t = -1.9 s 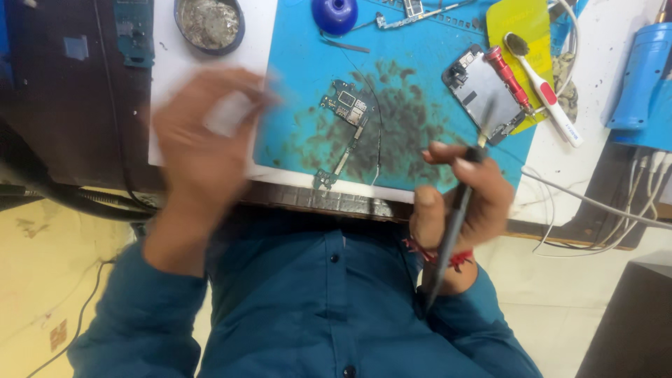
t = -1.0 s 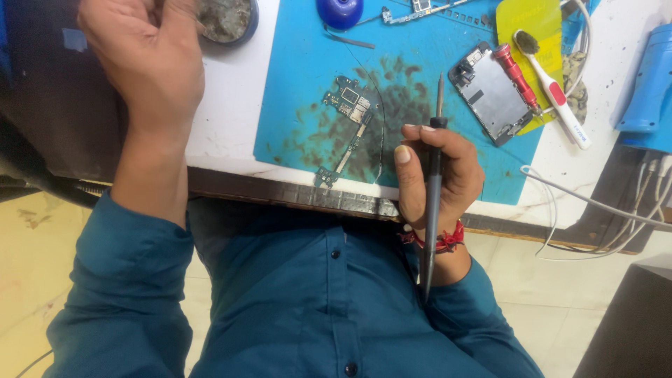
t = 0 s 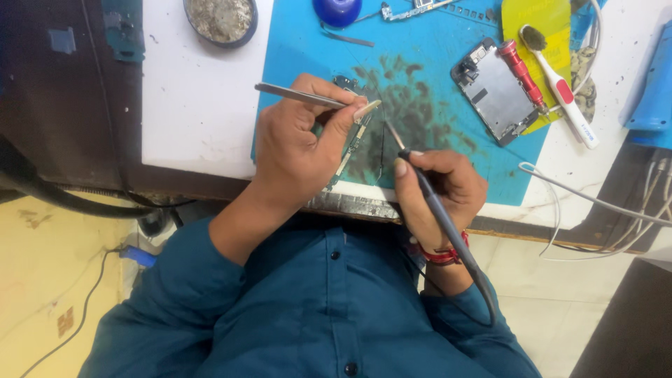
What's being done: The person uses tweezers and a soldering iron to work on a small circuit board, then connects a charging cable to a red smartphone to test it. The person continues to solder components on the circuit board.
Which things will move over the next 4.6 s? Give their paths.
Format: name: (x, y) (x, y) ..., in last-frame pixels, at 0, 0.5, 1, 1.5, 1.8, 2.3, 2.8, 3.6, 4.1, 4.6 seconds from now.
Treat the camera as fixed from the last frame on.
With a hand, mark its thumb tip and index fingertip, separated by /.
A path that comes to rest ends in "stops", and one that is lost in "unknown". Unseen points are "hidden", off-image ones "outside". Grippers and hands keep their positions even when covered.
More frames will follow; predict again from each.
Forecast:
metal tweezers: (304, 97) (315, 106) (313, 107) stops
right hand: (402, 161)/(417, 157) (390, 160)/(403, 154) (387, 162)/(400, 155) stops

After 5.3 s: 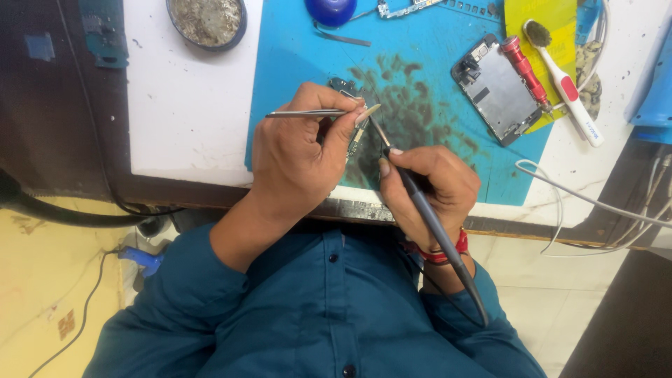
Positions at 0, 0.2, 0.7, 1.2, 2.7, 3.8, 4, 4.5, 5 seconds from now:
metal tweezers: (310, 113) (309, 114) (309, 113) (308, 112) (302, 107) (295, 126) stops
left hand: (359, 109)/(348, 103) (359, 109)/(348, 104) (358, 109)/(347, 104) (357, 109)/(347, 104) (357, 111)/(344, 108) (347, 122)/(336, 117) stops
right hand: (386, 162)/(395, 153) (384, 162)/(395, 155) (384, 164)/(394, 154) (383, 163)/(393, 154) (379, 173)/(391, 166) stops

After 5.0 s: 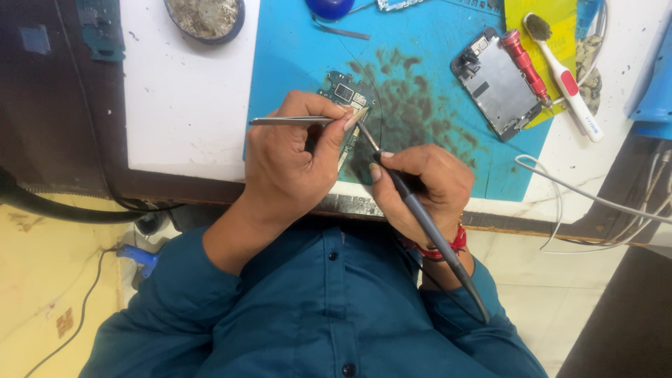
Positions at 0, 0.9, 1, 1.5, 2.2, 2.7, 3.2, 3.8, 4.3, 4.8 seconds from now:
soldering iron: (413, 204) (432, 191) (431, 191) (429, 191) (396, 180) (406, 164) (403, 195) (399, 197) (396, 200) (395, 200)
metal tweezers: (296, 121) (297, 121) (298, 121) (296, 121) (248, 111) (252, 106) (275, 120) (279, 121) (278, 125) (276, 127)
small phone circuit board: (353, 107) (353, 107) (353, 107) (353, 106) (352, 109) (337, 110) stops
left hand: (346, 115)/(336, 110) (348, 115)/(338, 110) (348, 116)/(337, 111) (347, 116)/(337, 111) (321, 106)/(303, 102) (318, 105)/(307, 97) (328, 111)/(318, 107) stops
right hand: (377, 166)/(389, 159) (388, 161)/(397, 154) (388, 161)/(397, 154) (386, 162)/(395, 154) (360, 141)/(383, 114) (378, 126)/(388, 91) (371, 164)/(385, 155) (366, 164)/(380, 154) (364, 169)/(374, 158) (363, 169)/(372, 158)

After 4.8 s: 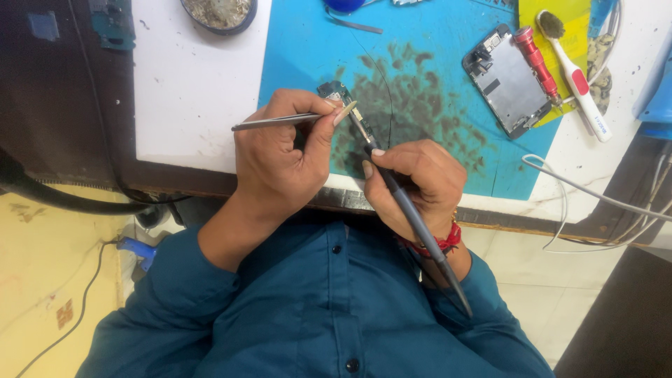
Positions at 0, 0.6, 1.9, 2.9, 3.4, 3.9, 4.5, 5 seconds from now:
metal tweezers: (284, 121) (285, 123) (120, 0) (117, 8) (264, 120) (279, 119) stops
left hand: (333, 109)/(324, 105) (335, 111)/(324, 106) outside/(187, 20) outside (323, 111)/(319, 103) (336, 109)/(332, 102) stops

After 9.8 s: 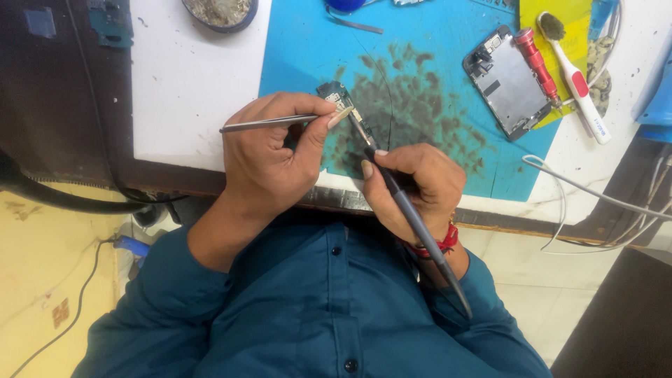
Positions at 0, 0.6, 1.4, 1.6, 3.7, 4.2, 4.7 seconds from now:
soldering iron: (400, 197) (400, 196) (428, 189) (439, 174) hidden hidden hidden
metal tweezers: (277, 123) (276, 123) (279, 111) (284, 104) outside outside outside
small phone circuit board: (341, 105) (341, 104) (344, 104) (342, 104) (342, 104) (333, 96) (350, 46)
left hand: (335, 111)/(328, 107) (334, 111)/(328, 109) (329, 109)/(325, 103) (332, 104)/(328, 96) (347, 27)/outside unknown
right hand: (370, 163)/(383, 158) (366, 164)/(381, 158) (393, 144)/(408, 138) (407, 129)/(421, 127) (441, 57)/(454, 37) (362, 127)/(384, 105) (378, 52)/(390, 59)

